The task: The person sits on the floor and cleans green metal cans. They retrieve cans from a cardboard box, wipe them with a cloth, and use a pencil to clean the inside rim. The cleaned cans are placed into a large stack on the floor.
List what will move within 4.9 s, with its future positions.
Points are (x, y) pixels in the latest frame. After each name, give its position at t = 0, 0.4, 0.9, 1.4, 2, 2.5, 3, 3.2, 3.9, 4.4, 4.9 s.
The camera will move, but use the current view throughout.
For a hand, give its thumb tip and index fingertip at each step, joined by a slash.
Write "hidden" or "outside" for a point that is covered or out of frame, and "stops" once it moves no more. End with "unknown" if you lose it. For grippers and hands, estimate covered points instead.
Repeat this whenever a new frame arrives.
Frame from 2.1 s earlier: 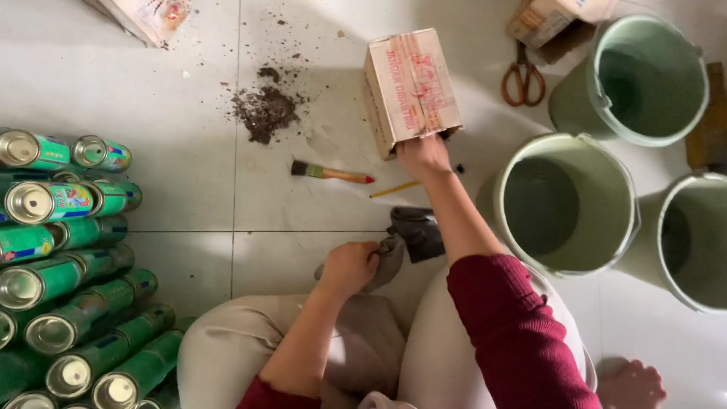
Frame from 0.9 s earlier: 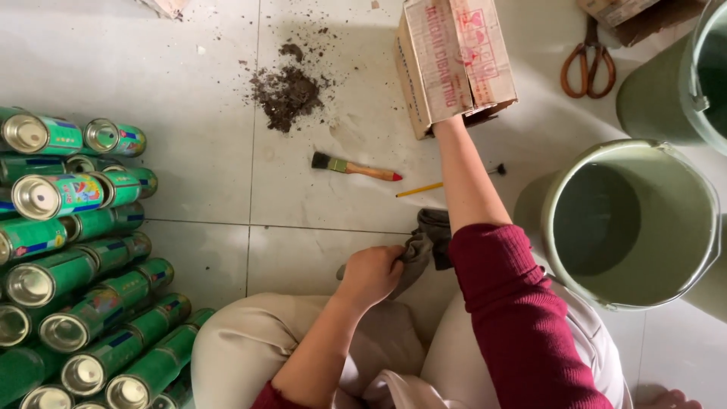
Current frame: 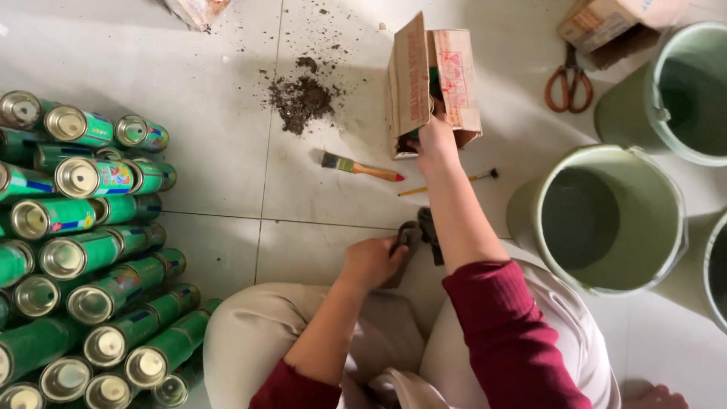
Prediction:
small cardboard box with red-printed tape: (434, 91) (438, 111) (432, 105) (429, 106) (433, 107) (423, 109) (419, 131) (419, 131) (420, 107) (429, 109) (425, 149)
small green metal can: (416, 139) (401, 217) (384, 229) (391, 228) (388, 231) (382, 224) (385, 246) (356, 226) hidden hidden hidden
small green metal can: hidden hidden hidden hidden hidden (415, 141) (387, 232) (343, 214) (335, 217) stops
grey-olive rag: (402, 248) (394, 273) stops
left hand: (404, 250)/(395, 250) (410, 249)/(382, 187) (402, 245)/(381, 201) (399, 239)/(393, 200) (407, 247)/(384, 202) (403, 242)/(379, 200) (415, 249)/(383, 206) (381, 219)/(345, 198) (390, 234)/(388, 221) (405, 196)/(397, 141) (419, 220)/(377, 181)
right hand: (412, 96)/(427, 100) (401, 196)/(415, 196) (424, 163)/(428, 170) (392, 135)/(397, 133) (395, 114)/(404, 113) (415, 169)/(429, 126) (372, 271)/(379, 204) (402, 191)/(393, 174) (398, 137)/(410, 118) (421, 154)/(439, 135) (405, 175)/(440, 147)

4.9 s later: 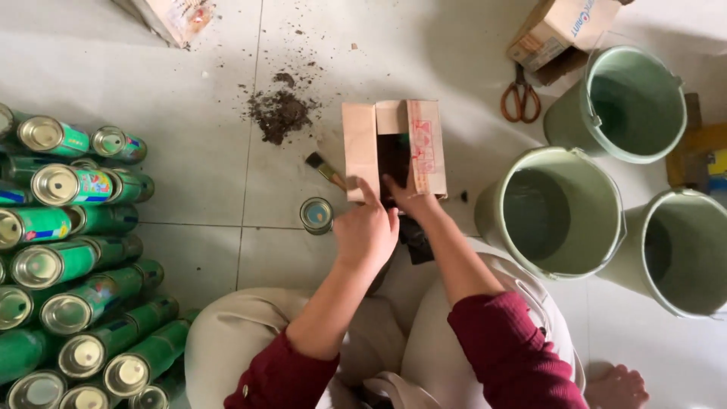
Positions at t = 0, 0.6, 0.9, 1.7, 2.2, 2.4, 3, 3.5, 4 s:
small cardboard box with red-printed tape: (398, 150) (416, 164) (420, 173) (412, 163) (416, 160) (420, 153) (420, 149) (454, 137) (461, 95)
small green metal can: hidden (409, 164) (411, 165) (318, 211) stops
small green metal can: hidden hidden hidden (404, 153) (404, 153) (404, 153) (399, 148) (428, 179) (396, 210)
left hand: (395, 215)/(355, 180) (382, 218)/(373, 195) (384, 220)/(376, 195) (379, 212)/(379, 212) (390, 207)/(372, 176) (391, 206)/(376, 176) (391, 203)/(368, 171) (408, 202)/(393, 162) (363, 284)/(357, 291)
right hand: (381, 179)/(412, 152) (385, 171)/(415, 165) (391, 156)/(422, 149) (314, 239)/(323, 181) (386, 179)/(411, 155) (406, 173)/(429, 146) (400, 162)/(407, 143) (448, 162)/(440, 171) (397, 204)/(408, 203)

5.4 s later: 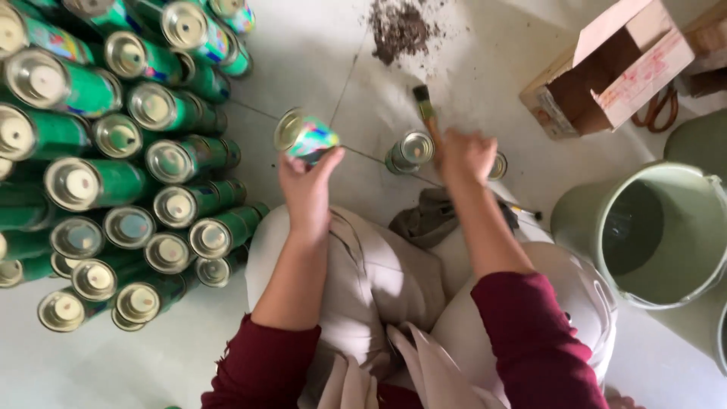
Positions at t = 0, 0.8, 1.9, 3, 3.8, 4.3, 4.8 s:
small green metal can: (307, 136) (309, 135) (281, 139) (289, 136) (295, 137) (301, 140) (303, 137)
wide paintbrush with red-tipped wooden handle: (431, 120) (455, 102) (382, 112) (486, 18) (483, 32) (496, 48) (518, 29)
left hand: (347, 151)/(308, 137) (344, 145)/(317, 138) (315, 140)/(286, 139) (314, 140)/(297, 134) (330, 136)/(304, 137) (334, 137)/(306, 137) (328, 143)/(310, 135)
right hand: (450, 146)/(447, 146) (468, 124)/(464, 109) (408, 110)/(387, 105) (490, 38)/(504, 17) (503, 66)/(483, 69) (513, 69)/(495, 92) (511, 75)/(519, 61)

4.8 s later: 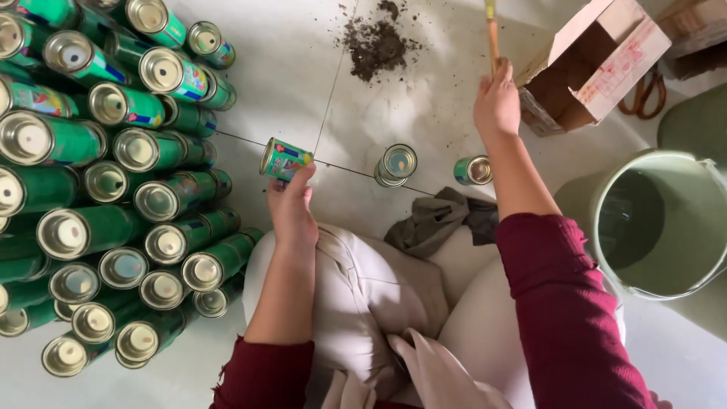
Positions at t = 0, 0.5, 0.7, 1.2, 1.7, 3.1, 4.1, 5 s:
small green metal can: (286, 161) (285, 160) (281, 163) (273, 171) (408, 121) (450, 149) (428, 143) (438, 153)
wide paintbrush with red-tipped wooden handle: (493, 32) (468, 54) stops
thin yellow pencil-like brush: hidden (518, 209) (508, 210) (479, 210) (491, 191) (566, 185) (570, 187) (539, 194)
left hand: (310, 165)/(293, 159) (318, 163)/(291, 161) (316, 167)/(289, 168) (312, 175)/(279, 174) (433, 143)/(390, 100) (452, 172)/(450, 128) (434, 152)/(429, 112) (430, 162)/(439, 132)
right hand: (489, 78)/(496, 64) (522, 195)/(517, 188) (511, 191)/(509, 192) (505, 218)/(505, 207) (494, 210)/(491, 209) (536, 164)/(532, 170) (559, 171)/(571, 165) (517, 178)/(515, 166)

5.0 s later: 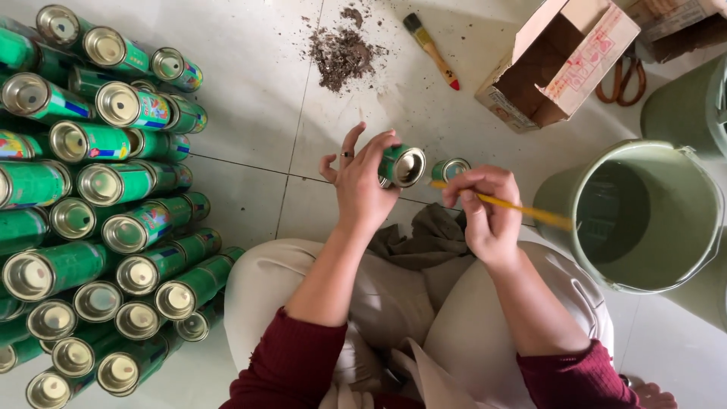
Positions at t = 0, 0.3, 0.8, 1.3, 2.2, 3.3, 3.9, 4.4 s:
small green metal can: (400, 165) (411, 171) (414, 171) (365, 137) (400, 168) hidden (441, 240) (441, 240)
thin yellow pencil-like brush: (500, 202) (505, 199) (507, 195) (478, 215) (521, 183) stops
dark cloth: (462, 223) (462, 223) (462, 223) (462, 223) (471, 227) (579, 209) (574, 205) (657, 223)
left hand: (395, 174)/(395, 145) (401, 189)/(407, 151) (409, 187)/(406, 153) (346, 135)/(379, 130) (406, 184)/(381, 139) (507, 250)/(518, 227) (570, 221)/(599, 204) (677, 236)/(693, 217)
right hand: (470, 190)/(469, 178) (476, 190)/(480, 173) (492, 181)/(487, 171) (473, 210)/(446, 214) (479, 229)/(484, 216) (564, 230)/(559, 208) (573, 211)/(569, 204) (680, 206)/(625, 196)

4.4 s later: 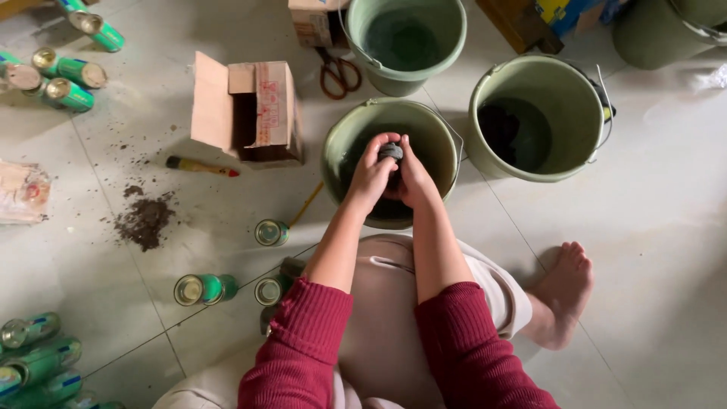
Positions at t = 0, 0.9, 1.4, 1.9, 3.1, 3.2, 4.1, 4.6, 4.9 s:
dark cloth: (391, 159) (389, 177) (393, 168) (390, 168) (386, 170) (385, 171) (399, 170) (400, 171) (406, 154)
left hand: (396, 161)/(398, 139) (380, 167)/(397, 178) (383, 165)/(382, 158) (376, 186)/(374, 162) (380, 179)/(378, 186) (384, 181)/(381, 186) (396, 192)/(398, 203) (396, 198)/(390, 200) (391, 210)/(369, 182)
right hand: (402, 133)/(385, 149) (393, 147)/(387, 154) (389, 164)/(398, 152) (400, 157)/(391, 149) (385, 149)/(381, 163) (386, 146)/(382, 162) (387, 148)/(399, 163) (391, 144)/(400, 156) (409, 127)/(416, 138)

